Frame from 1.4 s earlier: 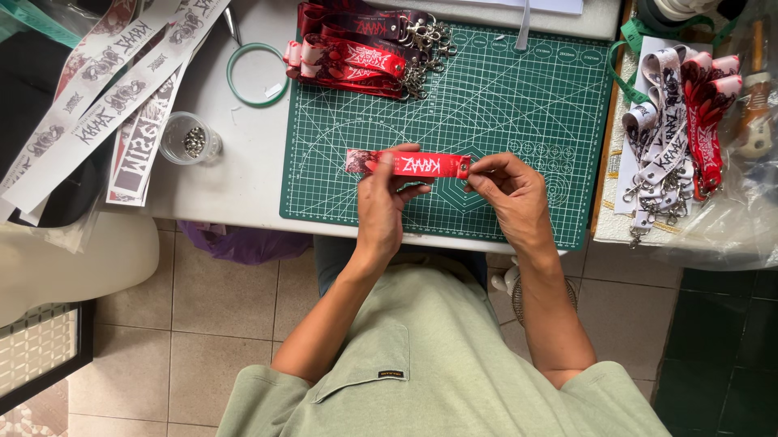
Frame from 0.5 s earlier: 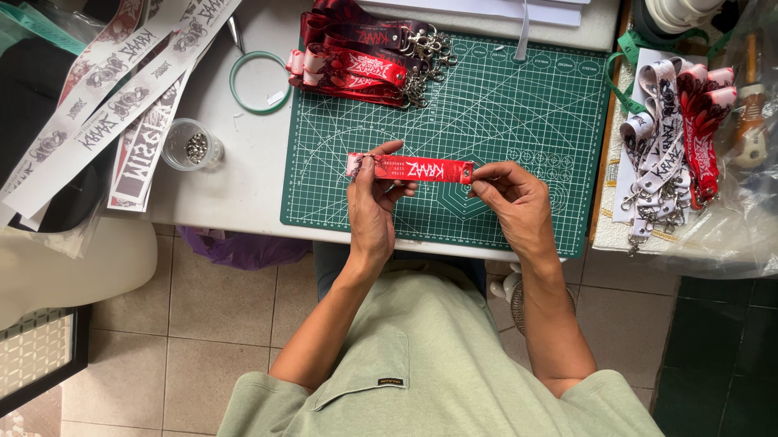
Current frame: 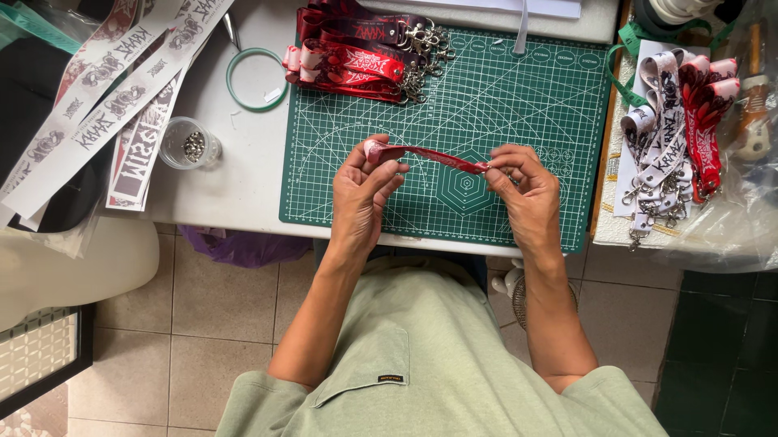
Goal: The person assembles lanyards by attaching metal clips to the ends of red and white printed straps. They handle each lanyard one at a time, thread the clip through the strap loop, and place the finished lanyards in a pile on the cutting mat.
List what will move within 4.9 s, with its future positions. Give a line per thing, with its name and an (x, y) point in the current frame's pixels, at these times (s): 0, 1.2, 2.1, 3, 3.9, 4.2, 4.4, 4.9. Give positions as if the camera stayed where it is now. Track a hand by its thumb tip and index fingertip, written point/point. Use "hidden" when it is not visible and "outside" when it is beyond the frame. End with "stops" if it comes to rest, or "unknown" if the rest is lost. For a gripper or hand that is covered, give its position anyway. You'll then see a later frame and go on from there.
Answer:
red printed lanyard with metal clip: (425, 153) (417, 175) (403, 186) (348, 86) (342, 122) stops
left hand: (388, 163)/(385, 143) (379, 168)/(377, 170) (369, 173)/(366, 164) (305, 75)/(296, 69) (305, 104)/(281, 70) (306, 97)/(278, 69) (275, 87)/(255, 64) (309, 96)/(313, 89)
right hand: (490, 172)/(489, 165) (460, 189)/(461, 178) (436, 190)/(437, 179) (382, 95)/(389, 74) (372, 139)/(387, 113) (372, 130)/(387, 110) (374, 127)/(389, 104) (524, 68)/(516, 64)

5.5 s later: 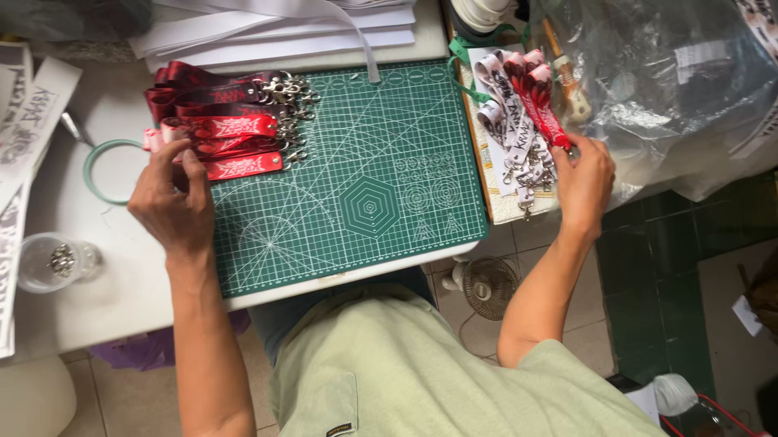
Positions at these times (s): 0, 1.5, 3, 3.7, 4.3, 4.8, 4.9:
red printed lanyard with metal clip: (540, 109) (323, 190) (319, 196) (320, 203) stops
left hand: (186, 153)/(187, 145) (343, 208)/(353, 206) (271, 202)/(265, 189) (268, 208)/(266, 194) (268, 208)/(266, 194) (269, 210)/(271, 203) (270, 209)/(271, 203)
right hand: (555, 150)/(569, 135) (361, 209)/(357, 190) (380, 190)/(376, 184) stops

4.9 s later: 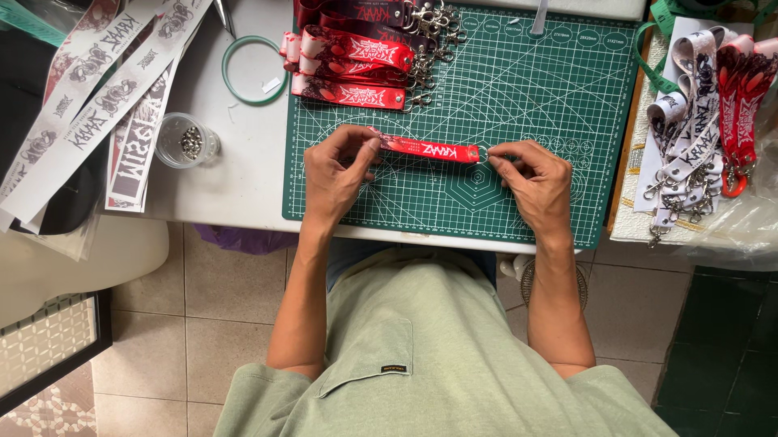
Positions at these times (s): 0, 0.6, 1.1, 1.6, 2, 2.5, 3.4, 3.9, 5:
left hand: (377, 141)/(378, 136) (377, 139)/(377, 120) (377, 140)/(379, 121) (374, 140)/(372, 121) (378, 146)/(380, 130) (374, 140)/(376, 128) (370, 142)/(370, 123) (371, 143)/(374, 133) (373, 144)/(376, 126)

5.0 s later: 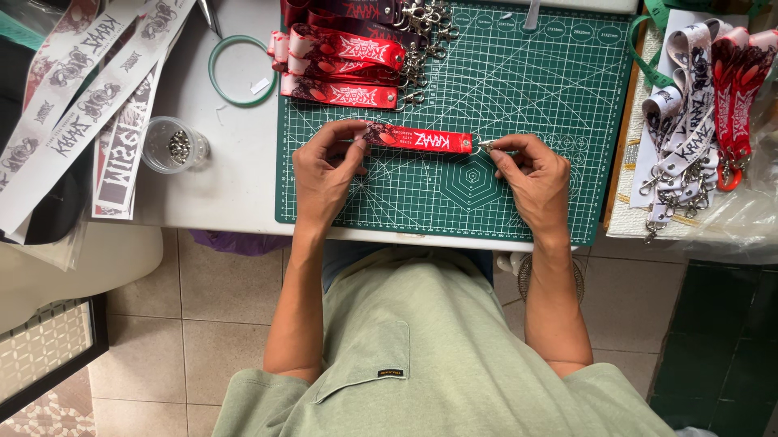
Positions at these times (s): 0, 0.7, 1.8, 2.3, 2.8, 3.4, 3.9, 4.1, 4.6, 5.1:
red printed lanyard with metal clip: (417, 138) (413, 145) (345, 86) (339, 88) stops
red printed lanyard with metal clip: (742, 103) (742, 103) (742, 103) (742, 103) (742, 103) (736, 87) outside (680, 119) (390, 181) (409, 180)
left hand: (364, 141)/(367, 122) (360, 134)/(359, 118) (284, 72)/(279, 67) (231, 92)/(242, 79) (254, 96)/(255, 89) (261, 93)/(264, 89) (284, 100)/(279, 96) (384, 144)/(386, 137) (428, 166)/(452, 167) (426, 172)/(454, 178)
right hand: (492, 152)/(495, 143) (494, 148)/(499, 137) (418, 84)/(419, 78) (440, 83)/(438, 76) (586, 109)/(587, 96) (719, 147)/(742, 133) outside (698, 123)/(688, 110) (452, 188)/(449, 170) (456, 190)/(457, 159)

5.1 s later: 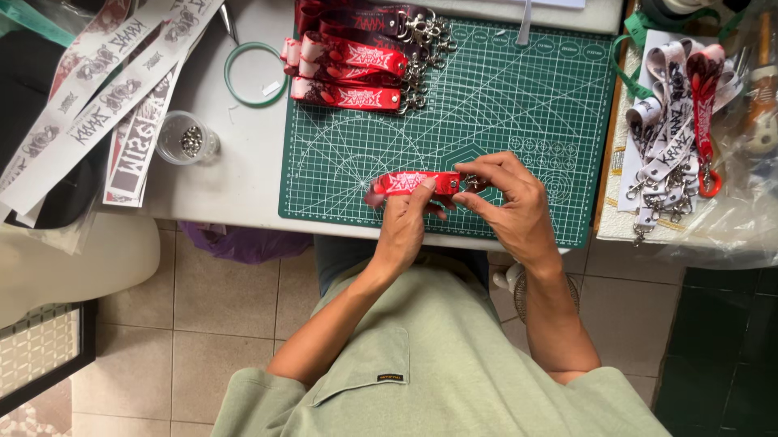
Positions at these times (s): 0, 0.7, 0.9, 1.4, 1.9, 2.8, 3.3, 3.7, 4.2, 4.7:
red printed lanyard with metal clip: (411, 183) (421, 173) (421, 174) (424, 174) (427, 171) (431, 162) (430, 164) (431, 162) (432, 149) (434, 141)
left hand: (427, 179)/(453, 187) (373, 163)/(389, 164) (375, 165)/(390, 158) (378, 167)/(392, 155) (381, 165)/(389, 164) (386, 166)/(389, 142) (384, 169)/(387, 147) (385, 170)/(386, 148) (386, 155)/(389, 133) (388, 142)/(391, 118)
right hand: (455, 198)/(457, 167) (487, 176)/(482, 167) (487, 174)/(481, 167) (489, 174)/(484, 168) (491, 171)/(487, 164) (492, 171)/(488, 168) (491, 174)/(485, 171) (492, 169)/(488, 167) (493, 154)/(488, 151) (493, 136)/(488, 136)

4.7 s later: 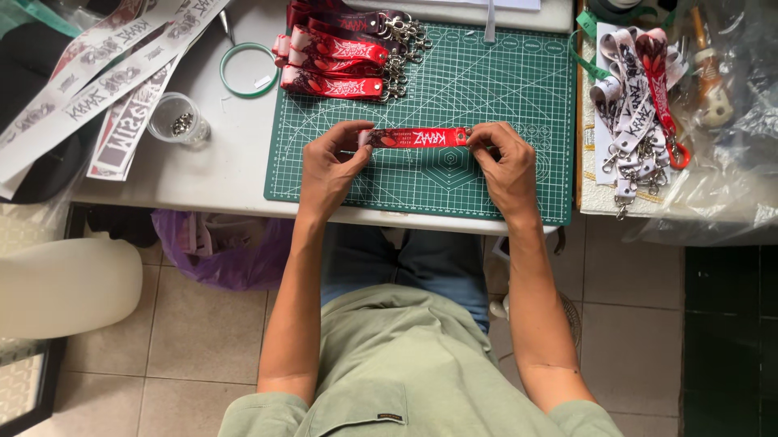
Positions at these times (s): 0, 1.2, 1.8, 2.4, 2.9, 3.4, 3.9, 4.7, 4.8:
red printed lanyard with metal clip: (416, 138) (408, 160) (405, 178) (408, 166) (427, 76) (425, 91) (416, 114) stops
left hand: (373, 143)/(376, 122) (363, 170)/(363, 150) (359, 188)/(357, 164) (363, 175)/(361, 152) (381, 64)/(360, 92) (369, 67)/(353, 94) (366, 78)/(354, 121) (369, 84)/(370, 109) (367, 92)/(381, 86)
right hand: (471, 139)/(467, 138) (466, 161)/(464, 157) (467, 184)/(463, 177) (468, 176)/(466, 167) (478, 79)/(475, 74) (484, 92)/(476, 82) (477, 120)/(464, 113) (485, 119)/(475, 108) (485, 126)/(474, 113)

